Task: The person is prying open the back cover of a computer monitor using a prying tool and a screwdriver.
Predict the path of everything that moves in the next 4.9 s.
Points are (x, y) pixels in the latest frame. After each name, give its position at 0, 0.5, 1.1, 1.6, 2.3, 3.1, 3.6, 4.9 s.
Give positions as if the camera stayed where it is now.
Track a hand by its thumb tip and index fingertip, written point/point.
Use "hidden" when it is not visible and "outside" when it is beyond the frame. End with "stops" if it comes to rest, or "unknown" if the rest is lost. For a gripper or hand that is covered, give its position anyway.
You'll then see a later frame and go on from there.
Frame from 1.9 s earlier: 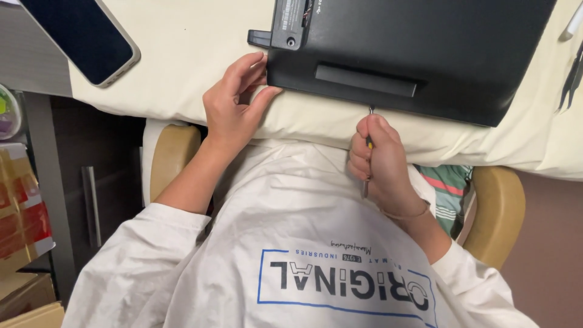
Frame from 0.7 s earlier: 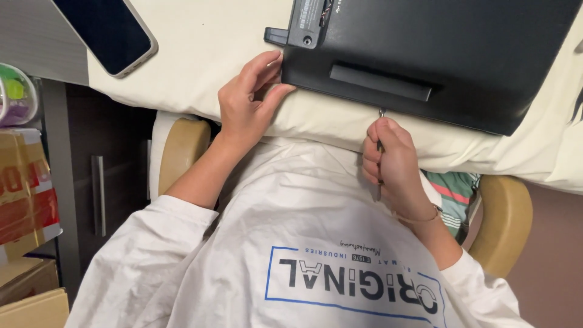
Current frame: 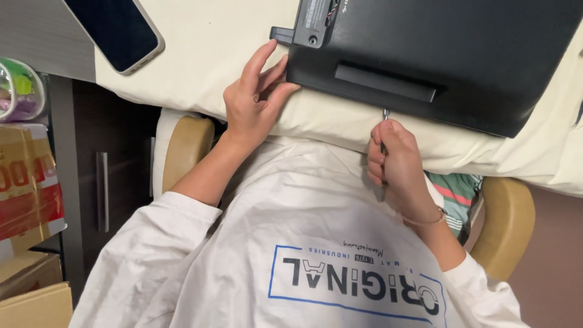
black computer monitor: (430, 50) (431, 50) (430, 51) (423, 52) (414, 48) (419, 43) outside outside
yellow and black metal prying tool: (383, 153) (346, 140) (334, 141) (342, 140) (312, 129) (324, 141) (509, 154) (546, 96)
left hand: (296, 84)/(271, 48) (297, 84)/(275, 52) (295, 84)/(274, 54) (289, 83)/(272, 40) (289, 81)/(277, 44) (293, 83)/(271, 39) (289, 88)/(258, 46) outside
right hand: (383, 124)/(379, 143) (342, 116)/(340, 138) (331, 112)/(330, 132) (333, 110)/(334, 134) (301, 89)/(300, 113) (309, 116)/(313, 136) (525, 140)/(499, 130) (496, 142)/(471, 137)

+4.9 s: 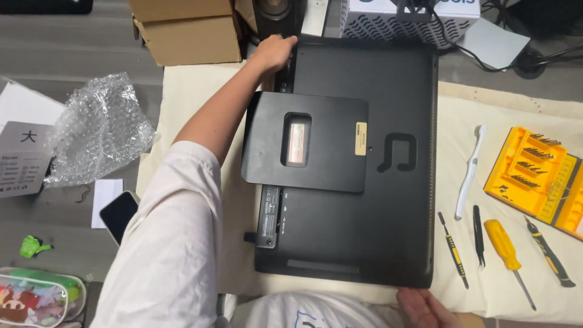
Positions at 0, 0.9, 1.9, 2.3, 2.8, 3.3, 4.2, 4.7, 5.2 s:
black computer monitor: (346, 162) (348, 169) (310, 213) (307, 215) (307, 179) (327, 163) (326, 139) (321, 154) (323, 174)
yellow and black metal prying tool: (453, 250) (453, 250) (453, 250) (453, 250) (453, 250) (453, 250) (454, 242) (454, 255) (440, 236)
left hand: (293, 37)/(286, 46) (286, 31)/(269, 48) (190, 105)/(180, 117) (176, 132)/(173, 146) (172, 150)/(171, 162) (182, 183)/(196, 200) (212, 198)/(209, 189) (198, 204)/(191, 186) (221, 219)/(199, 201)
right hand: (433, 293)/(416, 286) (430, 289)/(406, 293) (452, 323)/(418, 299) (446, 296)/(439, 291) (478, 184)/(452, 177) (477, 121)/(462, 125) (448, 250)/(455, 241) (457, 267)/(458, 263) (448, 246)/(440, 239)

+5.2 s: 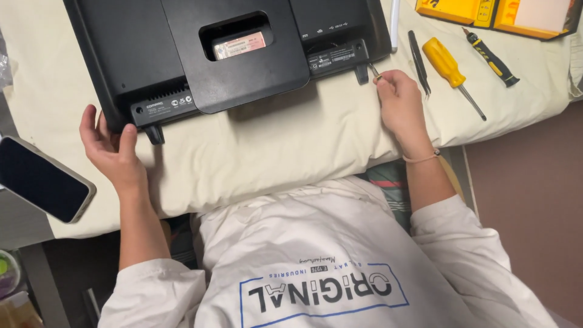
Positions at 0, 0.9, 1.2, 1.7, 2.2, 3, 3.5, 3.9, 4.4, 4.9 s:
black computer monitor: (232, 46) (239, 62) (242, 63) (242, 64) (230, 56) (218, 60) (231, 53) (230, 53) (229, 54) (235, 57)
yellow and black metal prying tool: (378, 79) (326, 97) (318, 98) (299, 116) (231, 130) (223, 129) (231, 125) (417, 33) (415, 25) (416, 6)
left hand: (129, 125)/(91, 109) (140, 129)/(96, 109) (139, 127)/(92, 110) (143, 130)/(93, 113) (141, 130)/(90, 112) (134, 129)/(74, 115) (144, 128)/(83, 115) (137, 125)/(71, 117) (136, 122)/(67, 111) (145, 126)/(76, 106)
right hand: (384, 81)/(377, 80) (327, 102)/(327, 105) (322, 92)/(313, 99) (299, 121)/(302, 124) (232, 135)/(235, 133) (222, 114)/(220, 122) (239, 131)/(245, 144) (405, 47)/(414, 31) (406, 33)/(410, 17) (404, 28)/(416, 18)

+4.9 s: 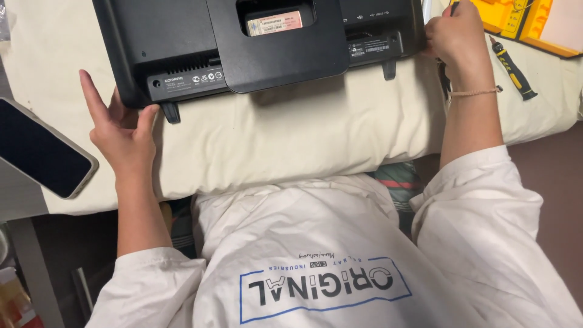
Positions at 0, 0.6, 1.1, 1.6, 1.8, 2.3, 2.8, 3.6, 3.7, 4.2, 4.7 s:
black computer monitor: (260, 41) (283, 36) (277, 30) (270, 24) (266, 23) (266, 28) (264, 30) (266, 34) (266, 32) (274, 21) (285, 22)
yellow and black metal prying tool: (453, 11) (455, 36) (439, 61) (423, 85) (417, 95) (414, 109) stops
black plastic monitor foot: (389, 70) (389, 70) (389, 70) (389, 70) (389, 70) (390, 66) (389, 62) (397, 53) (398, 62) (361, 77) (313, 65)
left hand: (152, 104)/(79, 75) (136, 88)/(53, 73) unknown
right hand: (434, 32)/(449, 23) (451, 4)/(459, 3) unknown

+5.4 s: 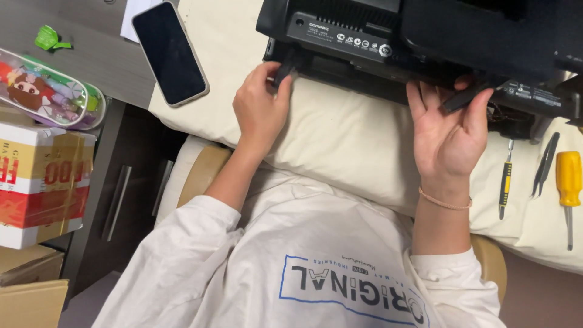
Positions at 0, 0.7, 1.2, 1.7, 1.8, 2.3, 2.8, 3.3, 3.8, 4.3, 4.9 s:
black computer monitor: (424, 53) (423, 41) (415, 13) (415, 13) (415, 13) (415, 13) (415, 13) (416, 11) (420, 13) (402, 15) (401, 20)
black plastic monitor foot: (465, 96) (344, 91) (275, 88) (159, 43) (109, 10) (120, 21) (112, 16) stops
black plastic monitor foot: (282, 73) (271, 80) (248, 88) (133, 44) (88, 13) (92, 5) (79, 18) (79, 18) (79, 18) hidden hidden
left hand: (286, 80)/(279, 69) (279, 95)/(264, 75) (267, 94)/(261, 95) (157, 42)/(144, 32) (121, 17)/(105, 8) (109, 1)/(98, 15) outside outside outside outside outside
right hand: (488, 91)/(458, 88) (425, 107)/(407, 117) (269, 105)/(271, 77) (223, 104)/(229, 71) (231, 107)/(235, 86) (282, 135)/(278, 127) outside (576, 16)/(563, 44) (577, 32)/(567, 51) outside/(559, 55) (573, 81)/(563, 82)

